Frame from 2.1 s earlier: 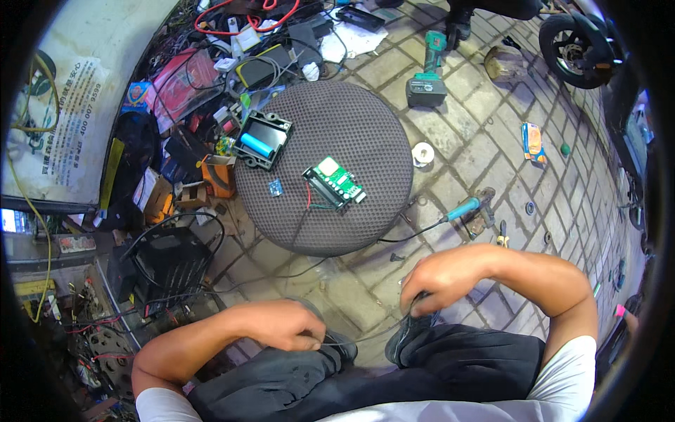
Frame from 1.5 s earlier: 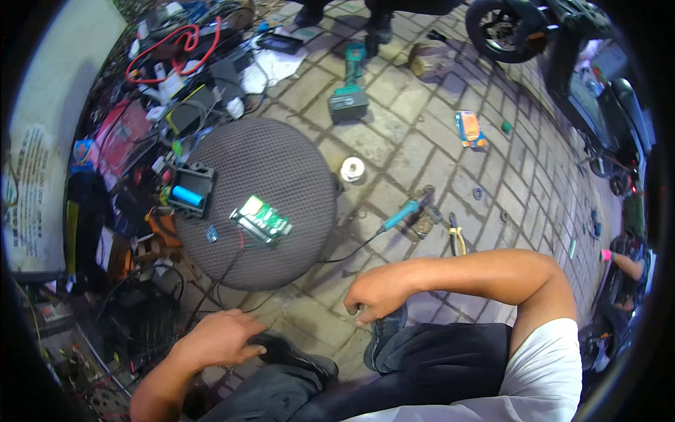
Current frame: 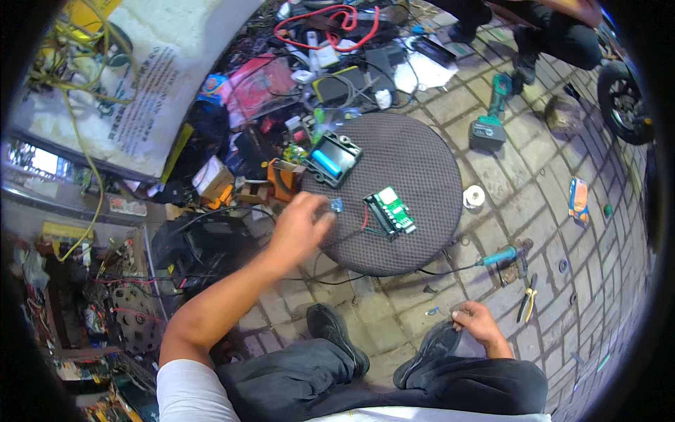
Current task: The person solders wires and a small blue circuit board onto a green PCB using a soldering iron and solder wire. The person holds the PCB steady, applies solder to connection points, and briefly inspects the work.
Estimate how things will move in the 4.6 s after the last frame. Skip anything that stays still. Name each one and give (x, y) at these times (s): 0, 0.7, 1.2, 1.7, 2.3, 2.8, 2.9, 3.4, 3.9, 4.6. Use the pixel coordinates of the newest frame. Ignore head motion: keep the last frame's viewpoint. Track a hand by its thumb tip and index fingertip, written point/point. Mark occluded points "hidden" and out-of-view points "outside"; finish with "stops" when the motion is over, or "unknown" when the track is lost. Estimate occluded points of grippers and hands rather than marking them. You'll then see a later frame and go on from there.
small blue circuit board: (335, 205) (344, 237) (404, 257) (402, 239) stops
teal-handled soldering iron: (508, 254) (506, 252) (491, 278) (492, 194) (504, 216) (466, 270) (460, 281) (455, 271) (453, 231) (544, 258)
white spool of solder wire: (474, 197) (474, 197) (474, 197) (468, 196) (476, 225) (420, 290) (413, 290) (401, 307) (376, 281) (389, 279)
left hand: (331, 221)/(325, 206) (343, 238)/(342, 227) (397, 260)/(398, 246) (393, 243)/(393, 235) (390, 291)/(390, 276) (420, 316)/(420, 288) (414, 314)/(411, 288) (397, 335)/(402, 305) (374, 305)/(376, 274) (390, 298)/(386, 270)
right hand: (451, 314)/(450, 313) (504, 251)/(490, 258) (474, 297)/(471, 289) (475, 200)/(480, 204) (485, 227)/(487, 231) (439, 310)/(436, 300) (433, 314)/(431, 301) (431, 300)/(429, 299) (438, 252)/(437, 247) (522, 290)/(529, 265)

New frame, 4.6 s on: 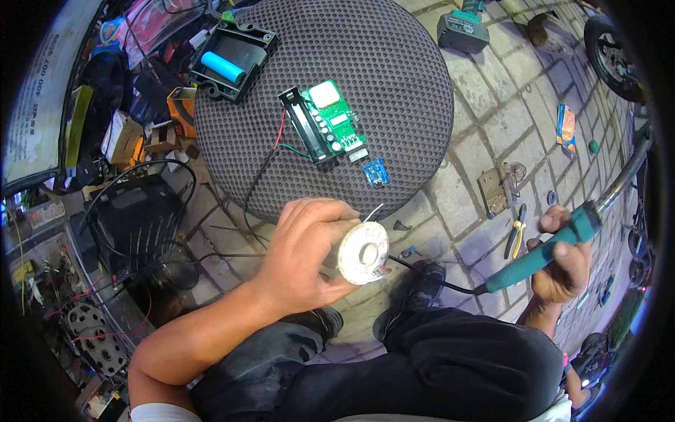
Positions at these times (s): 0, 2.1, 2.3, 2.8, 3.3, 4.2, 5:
small blue circuit board: (376, 173) (402, 155) (405, 162) (406, 173) (403, 173) (404, 173) (626, 310)
teal-handled soldering iron: (585, 219) (444, 129) (452, 132) (456, 143) (493, 179) (463, 212) (471, 214)
white spool of solder wire: (362, 252) (359, 222) (359, 222) (358, 224) (315, 205) (310, 202) (310, 202)
left hand: (362, 265)/(353, 229) (371, 254)/(352, 204) (365, 246)/(349, 201) (365, 249)/(349, 206) (309, 227)/(295, 182) (405, 190)/(415, 153) unknown
right hand: (548, 254)/(556, 219) (404, 173)/(429, 149) (405, 178)/(434, 154) (407, 187)/(441, 159) (464, 210)/(474, 184) (459, 237)/(465, 211) unknown

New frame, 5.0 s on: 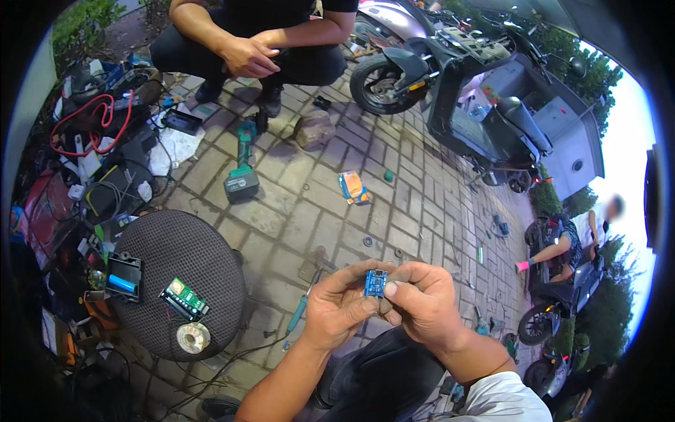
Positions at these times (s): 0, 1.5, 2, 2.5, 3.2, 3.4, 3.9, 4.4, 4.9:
small blue circuit board: (376, 284) (371, 282) (347, 281) (231, 304) (225, 301) (225, 301) (224, 300) (223, 302) (213, 305)
white spool of solder wire: (193, 338) (193, 338) (193, 338) (193, 338) (205, 327) (205, 309) (172, 333) (171, 327) (166, 326)
left hand: (375, 308)/(375, 263) (368, 297)/(375, 263) (350, 302)/(339, 269) (186, 344)/(148, 325) (222, 337)/(184, 317) (219, 314)/(185, 294) (174, 335)/(151, 318) (178, 326)/(160, 312) (165, 322)/(154, 308)
right hand: (387, 288)/(382, 288) (384, 283)/(379, 286) (358, 280)/(356, 284) (239, 304)/(239, 305) (317, 317)/(306, 301) (320, 320)/(306, 306) (235, 303)/(226, 293) (234, 304)/(224, 293) (221, 312)/(216, 296)

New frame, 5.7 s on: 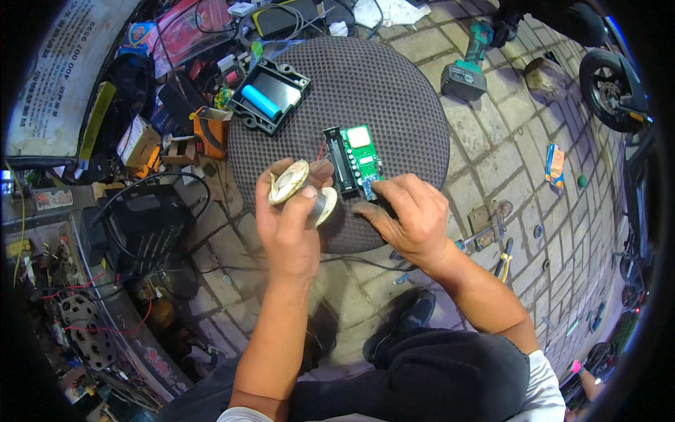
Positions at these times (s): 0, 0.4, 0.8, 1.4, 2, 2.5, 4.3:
teal-handled soldering iron: (461, 245) (461, 245) (461, 245) (461, 245) (459, 247) (458, 248) (474, 226)
white spool of solder wire: (303, 194) (303, 195) (306, 195) (309, 195) (284, 190) (420, 244) hidden
left hand: (306, 190)/(296, 160) (308, 192)/(296, 161) (310, 192)/(298, 161) (312, 192)/(301, 162) (272, 202)/(259, 150) (392, 283)/(379, 162) unknown
right hand: (365, 208)/(380, 188) (366, 208)/(379, 185) (365, 204)/(373, 185) (364, 204)/(375, 190) (428, 241)/(441, 226) (444, 267)/(442, 248) (418, 227)/(428, 221)

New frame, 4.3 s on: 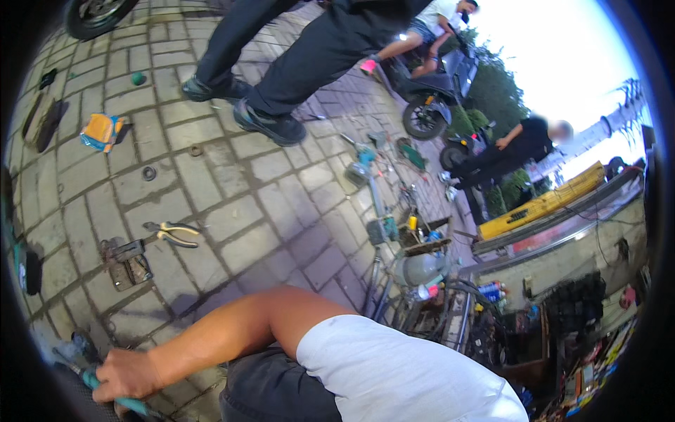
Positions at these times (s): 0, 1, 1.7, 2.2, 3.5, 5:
teal-handled soldering iron: (97, 384) hidden (86, 374) (87, 363) hidden hidden

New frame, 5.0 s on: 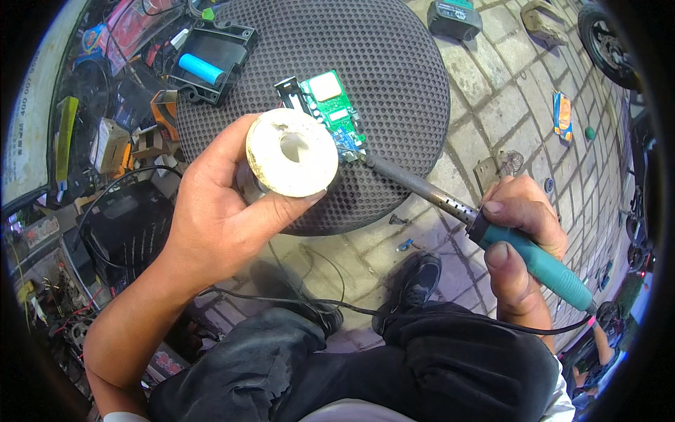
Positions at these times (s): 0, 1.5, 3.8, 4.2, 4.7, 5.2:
teal-handled soldering iron: (485, 231) (468, 261) (518, 193) (551, 180) (524, 141) (441, 154)
white spool of solder wire: hidden (271, 169) (261, 138) (249, 154) (240, 159) (230, 163)
right hand: (487, 254)/(489, 208) (467, 294)/(474, 244) (534, 231)/(539, 177) (583, 208)/(559, 155) (470, 209)/(508, 157) (350, 201)/(380, 167)

